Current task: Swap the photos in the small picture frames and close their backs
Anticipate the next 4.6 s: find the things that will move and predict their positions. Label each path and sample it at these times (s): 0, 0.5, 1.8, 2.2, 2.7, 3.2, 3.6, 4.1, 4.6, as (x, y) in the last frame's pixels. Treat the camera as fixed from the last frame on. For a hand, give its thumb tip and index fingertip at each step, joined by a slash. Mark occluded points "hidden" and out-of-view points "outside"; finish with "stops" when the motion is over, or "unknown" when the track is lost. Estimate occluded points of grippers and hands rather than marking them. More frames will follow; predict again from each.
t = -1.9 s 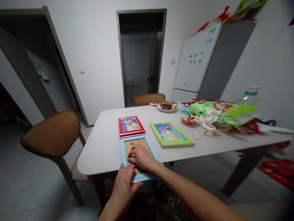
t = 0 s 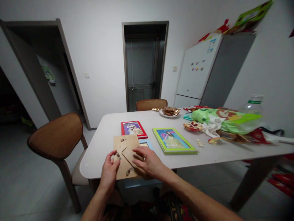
brown backing board with stand: (128, 157) (113, 162) (105, 164) (105, 164) (105, 164) (105, 164) (105, 164) (105, 164) (108, 160)
pink wedding photo card: hidden (142, 160) (120, 160) (122, 162) (119, 154) (141, 153) (145, 159) stops
left hand: (121, 159)/(116, 152) (104, 163)/(102, 157) (110, 168)/(106, 161) (112, 173)/(111, 168) (121, 171)/(125, 156) (131, 163)/(126, 153) (141, 182)/(139, 166) (133, 182)/(132, 164) (100, 181)/(103, 166)
right hand: (137, 159)/(134, 150) (156, 158)/(154, 151) (157, 155)/(157, 148) (154, 155)/(152, 149) (128, 152)/(129, 140) (148, 150)/(145, 142) (153, 151)/(148, 145) (151, 154)/(149, 146) (114, 171)/(115, 164)

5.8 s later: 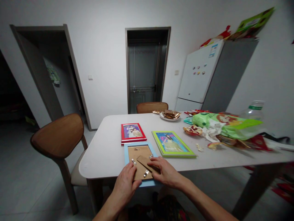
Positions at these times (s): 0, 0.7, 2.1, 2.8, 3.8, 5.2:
left hand: (138, 181)/(137, 168) (142, 190)/(138, 179) (141, 189)/(138, 180) (140, 190)/(138, 179) (139, 192)/(137, 179) (149, 193)/(151, 176)
right hand: (154, 172)/(146, 166) (152, 157)/(151, 158) (143, 175)/(142, 175) (136, 163)/(133, 162) (135, 157)/(133, 156) (142, 142)/(144, 147)

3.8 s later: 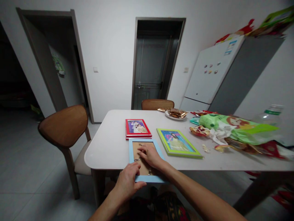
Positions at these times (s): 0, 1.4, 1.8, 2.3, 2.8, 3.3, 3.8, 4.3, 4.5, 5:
light blue picture frame: (147, 160) (150, 159) (157, 141) (181, 135) (179, 140) stops
brown backing board with stand: (146, 158) (148, 157) (153, 137) hidden hidden hidden hidden hidden hidden hidden
pink wedding photo card: hidden hidden hidden (180, 133) (178, 139) stops
red picture frame: (138, 128) (138, 128) (138, 128) (138, 128) (138, 128) (138, 126) (133, 136) (148, 156) (149, 160) (145, 160)
purple wedding photo card: (138, 127) (138, 127) (138, 127) (138, 127) (138, 127) (138, 126) (134, 135) hidden hidden hidden
left hand: (144, 185)/(142, 173) (154, 188)/(156, 172) (156, 154)/(155, 147) (169, 144)/(165, 136) (170, 150)/(165, 142) (138, 141)/(135, 140) (136, 142)/(136, 141) (150, 181)/(158, 164) (148, 187)/(151, 170) (142, 189)/(140, 172)
right hand: (139, 152)/(137, 150) (148, 138)/(148, 142) (160, 148)/(156, 150) (189, 136)/(190, 132) (187, 137)/(186, 134) (139, 136)/(137, 133) (138, 151)/(134, 144) (160, 151)/(155, 141) (161, 159)/(156, 147) (159, 160)/(154, 155)

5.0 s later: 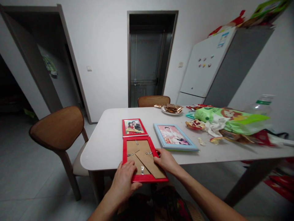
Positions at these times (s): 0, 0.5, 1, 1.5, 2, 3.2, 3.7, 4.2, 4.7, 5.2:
brown backing board with stand: (142, 157) (141, 157) (141, 157) (141, 157) (141, 157) (139, 156) (114, 153) (112, 158) (108, 158) (108, 158)
purple wedding photo card: hidden hidden hidden hidden hidden hidden (142, 157) (142, 157) (143, 153) (123, 150)
left hand: (140, 187)/(138, 171) (139, 187)/(136, 173) (139, 186)/(137, 173) (138, 187)/(136, 173) (138, 187)/(136, 174) (138, 182)/(135, 165) (107, 154)/(104, 147) (102, 158)/(101, 151) (149, 173)/(147, 155) (116, 155)/(113, 143)
right hand: (156, 157)/(151, 153) (152, 151)/(148, 151) (133, 154)/(131, 154) (133, 147)/(133, 146) (138, 153)/(134, 147) (145, 160)/(141, 151) (149, 150)/(147, 145) (156, 155)/(153, 147) (155, 151)/(154, 138) (156, 148)/(156, 139)

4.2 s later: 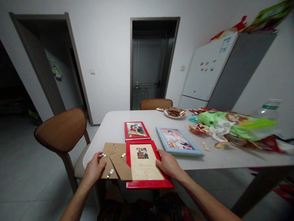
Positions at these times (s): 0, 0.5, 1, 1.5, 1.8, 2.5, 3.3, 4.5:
purple wedding photo card: (146, 161) (146, 157) (126, 153) (127, 161) (127, 160) (129, 144) (149, 159) (148, 159)
left hand: (105, 161)/(104, 154) (153, 178)/(150, 159) (120, 159)/(117, 146) (115, 170)/(115, 162) (115, 170)/(115, 163) (126, 155)/(126, 146) (142, 183)/(139, 166) (143, 188)/(142, 170)
right hand: (159, 159)/(157, 151) (159, 155)/(158, 141) (159, 152)/(159, 142) (160, 156)/(159, 153) (159, 156)/(158, 153) (136, 142)/(136, 134) (156, 151)/(149, 146) (153, 149)/(153, 149)

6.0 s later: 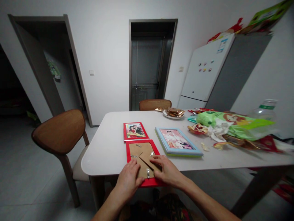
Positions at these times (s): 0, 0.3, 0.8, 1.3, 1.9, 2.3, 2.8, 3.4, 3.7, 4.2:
left hand: (143, 179)/(141, 166) (141, 177)/(143, 168) (144, 192)/(140, 171) unknown
right hand: (157, 171)/(149, 163) (157, 172)/(150, 164) (156, 159)/(152, 157) (155, 157)/(153, 158) (140, 147)/(141, 148) (140, 143)/(142, 144) (136, 159)/(133, 160) (151, 178)/(144, 179) (151, 179)/(145, 180) (173, 159)/(168, 153)

